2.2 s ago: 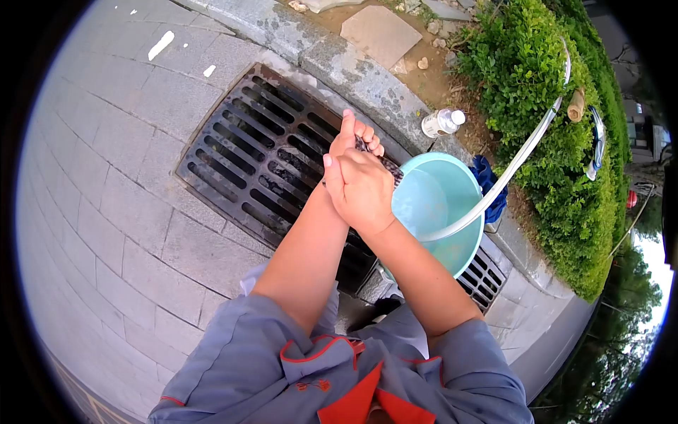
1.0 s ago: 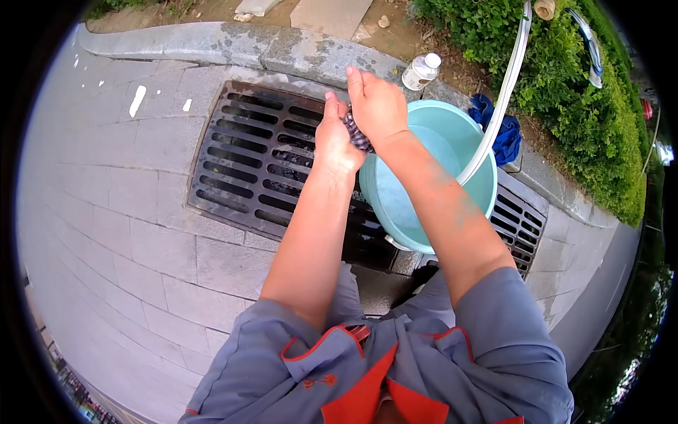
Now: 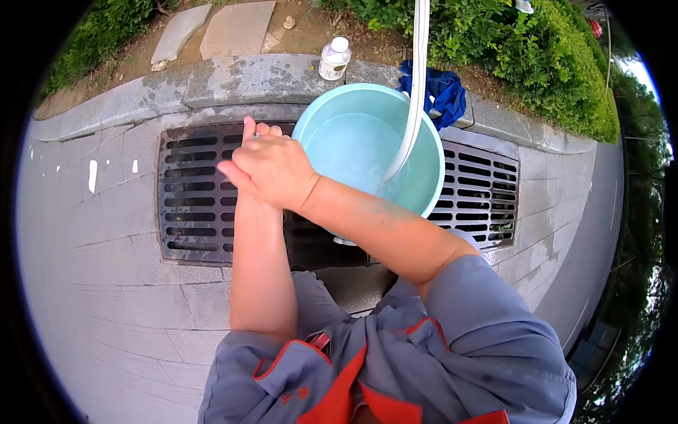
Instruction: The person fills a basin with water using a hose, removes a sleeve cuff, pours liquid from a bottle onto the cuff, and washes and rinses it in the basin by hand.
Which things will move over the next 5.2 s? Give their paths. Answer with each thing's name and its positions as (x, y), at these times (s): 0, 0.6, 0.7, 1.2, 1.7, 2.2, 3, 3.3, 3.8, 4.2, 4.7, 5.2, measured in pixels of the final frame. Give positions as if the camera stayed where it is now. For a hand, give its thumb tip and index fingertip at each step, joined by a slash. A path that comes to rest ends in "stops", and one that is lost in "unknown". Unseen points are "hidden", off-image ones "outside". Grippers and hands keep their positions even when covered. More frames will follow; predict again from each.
checkered sleeve cuff: (272, 142) (278, 142) (272, 142) (259, 139) (245, 144) (271, 126) (305, 127) (325, 132) (311, 178) (319, 216) (358, 171) (358, 172)
white water hose: (418, 85) (418, 85) (418, 85) (418, 85) (418, 85) (419, 78) (582, 118) (535, 116) (383, 79) stops
blue cloth: (438, 93) (438, 93) (438, 93) (438, 93) (438, 93) (438, 93) (438, 93) (438, 93) (438, 93) (434, 97) (489, 157) (470, 165)
left hand: (233, 134)/(258, 137) (231, 109)/(247, 135) (221, 109)/(237, 122) (232, 116)/(252, 105) (214, 142)/(232, 132) (234, 106)/(254, 103) (272, 92)/(297, 83) (300, 94)/(321, 87) (270, 139)/(300, 145) (267, 178)/(300, 192) (331, 125)/(356, 138) (332, 122)/(360, 137)
right hand: (227, 173)/(250, 171) (293, 95)/(282, 101) (291, 102)/(282, 105) (232, 100)/(253, 116) (201, 178)/(229, 172) (398, 160)/(415, 159) (551, 124)/(553, 115) (528, 150)/(536, 152) (425, 133)/(424, 120) (423, 94)/(433, 79) (504, 163)/(501, 159) (478, 162)/(483, 153)

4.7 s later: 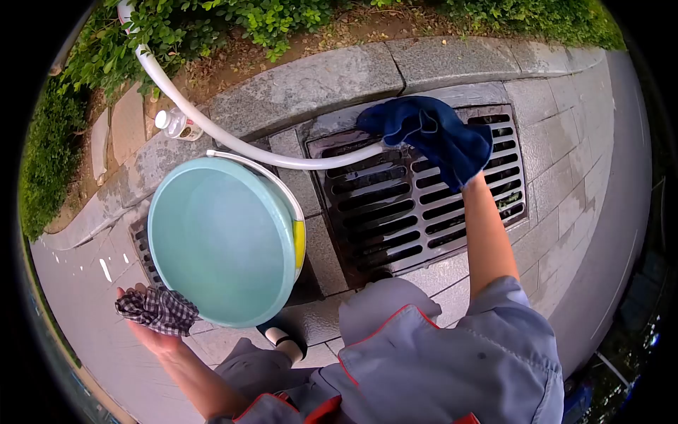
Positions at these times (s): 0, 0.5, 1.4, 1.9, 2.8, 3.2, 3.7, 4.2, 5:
checkered sleeve cuff: (159, 310) (157, 313) (182, 268) (170, 260) (188, 271) (197, 276) (184, 279) (162, 287) (201, 285)
left hand: (122, 293)/(133, 298) (119, 292)/(131, 301) (155, 239)/(167, 244) (156, 241)/(161, 255) (162, 248)/(172, 258) (172, 233)/(181, 241) (143, 244)/(160, 268) (153, 244)/(165, 261) (170, 238)/(182, 243)
right hand: (458, 138)/(455, 129) (374, 176)/(377, 160) (144, 272)/(161, 268) (146, 273)/(166, 273) (148, 270)/(160, 268) (148, 239)/(170, 248) (161, 232)/(169, 225) (164, 329)/(165, 326) (153, 250)/(179, 253)

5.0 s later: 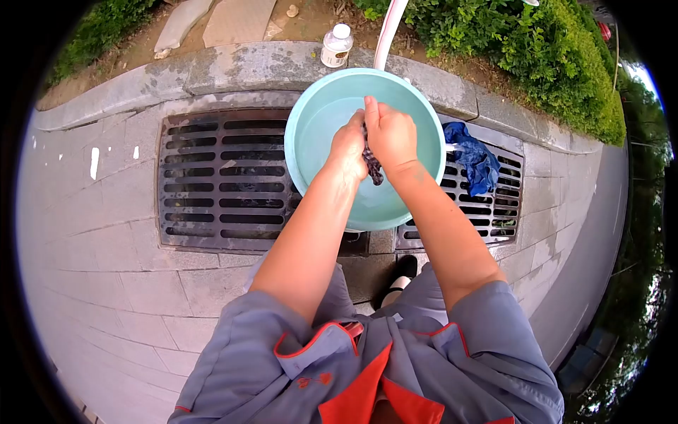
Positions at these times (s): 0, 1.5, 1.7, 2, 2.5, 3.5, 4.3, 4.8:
checkered sleeve cuff: (372, 162) (361, 118) (357, 135) (362, 141) (344, 147) (360, 135) (362, 134) (349, 130)
left hand: (359, 109)/(373, 119) (349, 115)/(366, 117) (337, 121)/(353, 126) (343, 122)/(356, 132) (322, 123)/(323, 131) (322, 115)/(326, 128) (355, 124)/(361, 132) (319, 122)/(321, 132)
right hand: (368, 101)/(372, 123) (357, 107)/(365, 115) (342, 121)/(347, 128) (344, 127)/(350, 139) (363, 166)/(364, 159) (379, 128)/(386, 129) (331, 148)/(346, 158) (353, 162)/(348, 147)

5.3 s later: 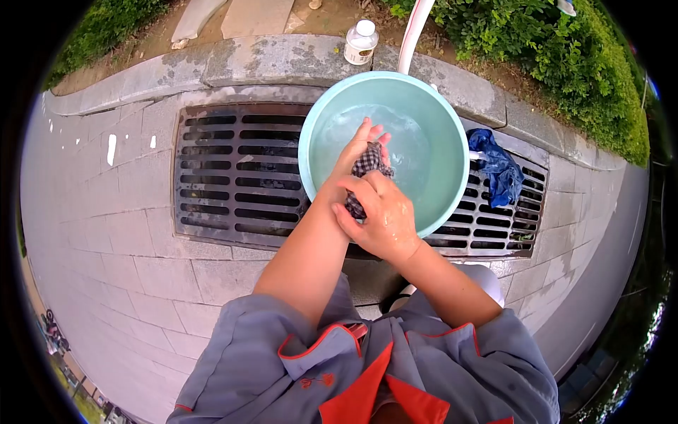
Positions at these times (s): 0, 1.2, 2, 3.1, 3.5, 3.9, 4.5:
checkered sleeve cuff: (368, 172) (378, 170) (392, 149) (356, 148) (368, 168) (371, 169) (375, 171)
left hand: (366, 122)/(382, 134) (361, 131)/(380, 136) (361, 140)/(345, 147) (339, 125)/(339, 129) (346, 129)/(367, 139) (371, 132)/(385, 145) (343, 134)/(337, 145)
right hand: (343, 205)/(349, 191) (354, 184)/(352, 168) (381, 144)/(386, 141) (371, 169)/(369, 155) (380, 187)/(380, 164) (358, 159)/(368, 173) (389, 158)/(389, 153)

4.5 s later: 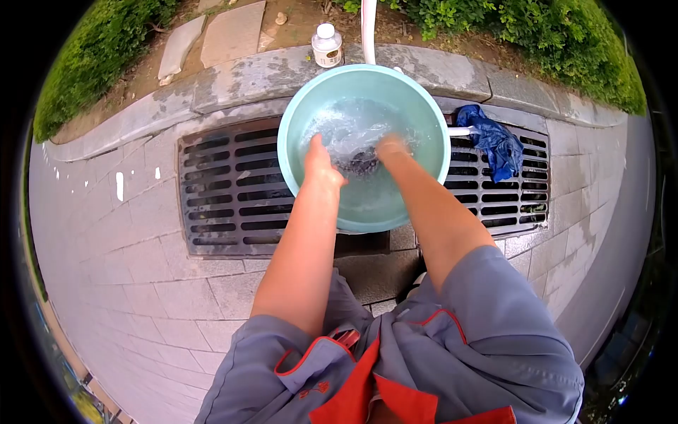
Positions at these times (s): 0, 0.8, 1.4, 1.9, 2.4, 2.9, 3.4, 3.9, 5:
checkered sleeve cuff: (360, 163) (363, 146) (359, 147) (368, 142) (367, 144) (366, 145) (362, 180) (306, 156) (323, 161)
white water hose: (369, 49) (369, 49) (369, 49) (369, 49) (369, 49) (369, 49) (347, 63) (363, 61) (316, 93)
left hand: (318, 132)/(319, 144) (341, 119)/(351, 123) (328, 120)/(328, 123) (340, 111)/(344, 110) (339, 111)/(362, 119) (350, 106)/(361, 123) (351, 138)/(346, 139) (300, 118)/(284, 111) (321, 121)/(309, 120)
right hand: (374, 148)/(374, 144) (365, 115)/(366, 129) (357, 138)/(352, 128) (383, 124)/(366, 124) (366, 111)/(362, 125) (462, 82)/(463, 75) (417, 131)/(416, 116) (460, 135)/(459, 125) (397, 189)/(395, 177)

